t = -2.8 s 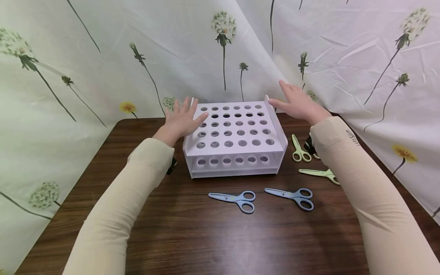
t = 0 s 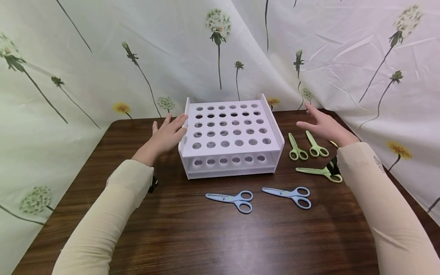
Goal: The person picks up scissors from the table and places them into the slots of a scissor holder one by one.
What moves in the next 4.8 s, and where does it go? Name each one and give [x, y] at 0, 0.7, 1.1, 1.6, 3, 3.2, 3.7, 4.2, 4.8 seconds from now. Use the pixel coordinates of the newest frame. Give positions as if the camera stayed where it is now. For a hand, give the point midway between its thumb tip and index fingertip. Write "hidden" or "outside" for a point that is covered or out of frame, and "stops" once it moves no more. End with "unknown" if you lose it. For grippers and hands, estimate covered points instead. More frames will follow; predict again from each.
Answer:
light green scissors: [295, 148] [295, 148] [295, 148] [295, 148] [295, 148] [295, 148] [296, 148] [298, 145] [299, 140]
right hand: [292, 113] [292, 128] [292, 132] [291, 139] [290, 146] [290, 147] [290, 147] [292, 146] [296, 146]

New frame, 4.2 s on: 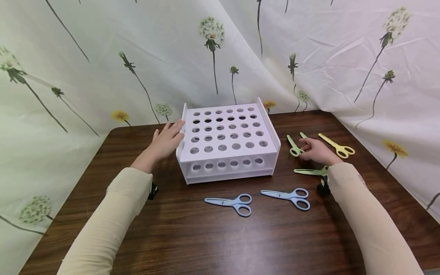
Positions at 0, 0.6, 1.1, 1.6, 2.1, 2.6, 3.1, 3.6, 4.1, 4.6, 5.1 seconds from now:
light green scissors: [294, 147] [295, 142] [299, 136] [301, 121] [300, 108] [296, 102] [288, 99] [281, 103] [277, 108] [274, 116] [272, 122]
right hand: [290, 148] [293, 148] [297, 138] [300, 122] [301, 107] [297, 101] [294, 95] [287, 97] [283, 100] [278, 105] [274, 111]

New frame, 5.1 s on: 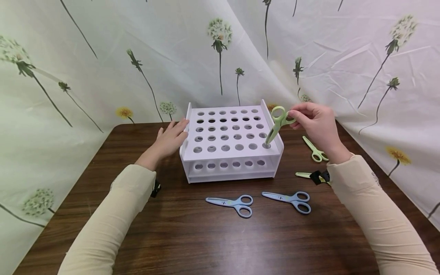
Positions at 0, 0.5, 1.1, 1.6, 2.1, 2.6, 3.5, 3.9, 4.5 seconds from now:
light green scissors: [278, 125] [275, 129] [272, 134] [270, 137] [269, 139] [268, 141] [266, 145] stops
right hand: [280, 113] [275, 119] [271, 123] [268, 128] [267, 130] [265, 132] [264, 136] [268, 135] [283, 130]

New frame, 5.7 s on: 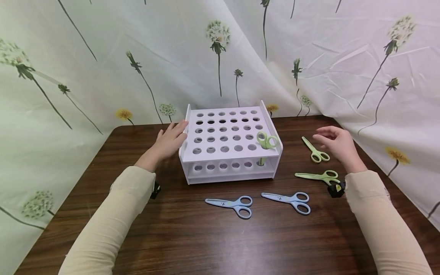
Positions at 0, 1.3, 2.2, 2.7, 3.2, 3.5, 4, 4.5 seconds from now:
light green scissors: [313, 150] [313, 150] [313, 150] [315, 151] [315, 153] [317, 154] [322, 152] [320, 141]
right hand: [305, 135] [309, 144] [309, 152] [309, 154] [309, 155] [309, 155] [316, 152] [317, 138]

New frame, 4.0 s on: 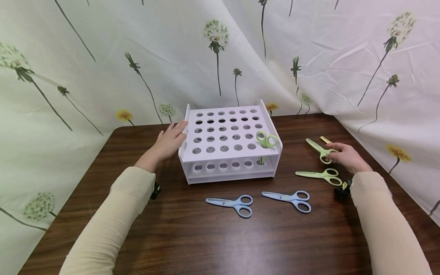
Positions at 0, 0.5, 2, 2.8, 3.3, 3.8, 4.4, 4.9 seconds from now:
light green scissors: [322, 150] [319, 140] [307, 115] [300, 111] [293, 110] [286, 114] [279, 119] [271, 125]
right hand: [317, 150] [318, 137] [313, 108] [305, 102] [297, 101] [290, 103] [279, 106] [270, 111]

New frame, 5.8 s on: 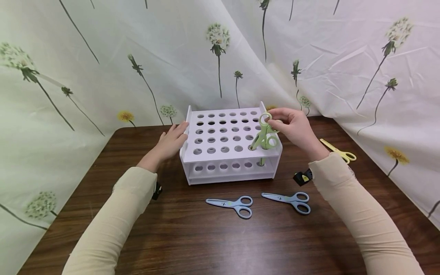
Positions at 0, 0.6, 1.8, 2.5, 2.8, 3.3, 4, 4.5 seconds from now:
light green scissors: [263, 133] [260, 136] [254, 142] [253, 145] stops
right hand: [259, 119] [255, 121] [245, 131] [243, 134] [243, 136] [243, 135] [252, 129] [265, 124]

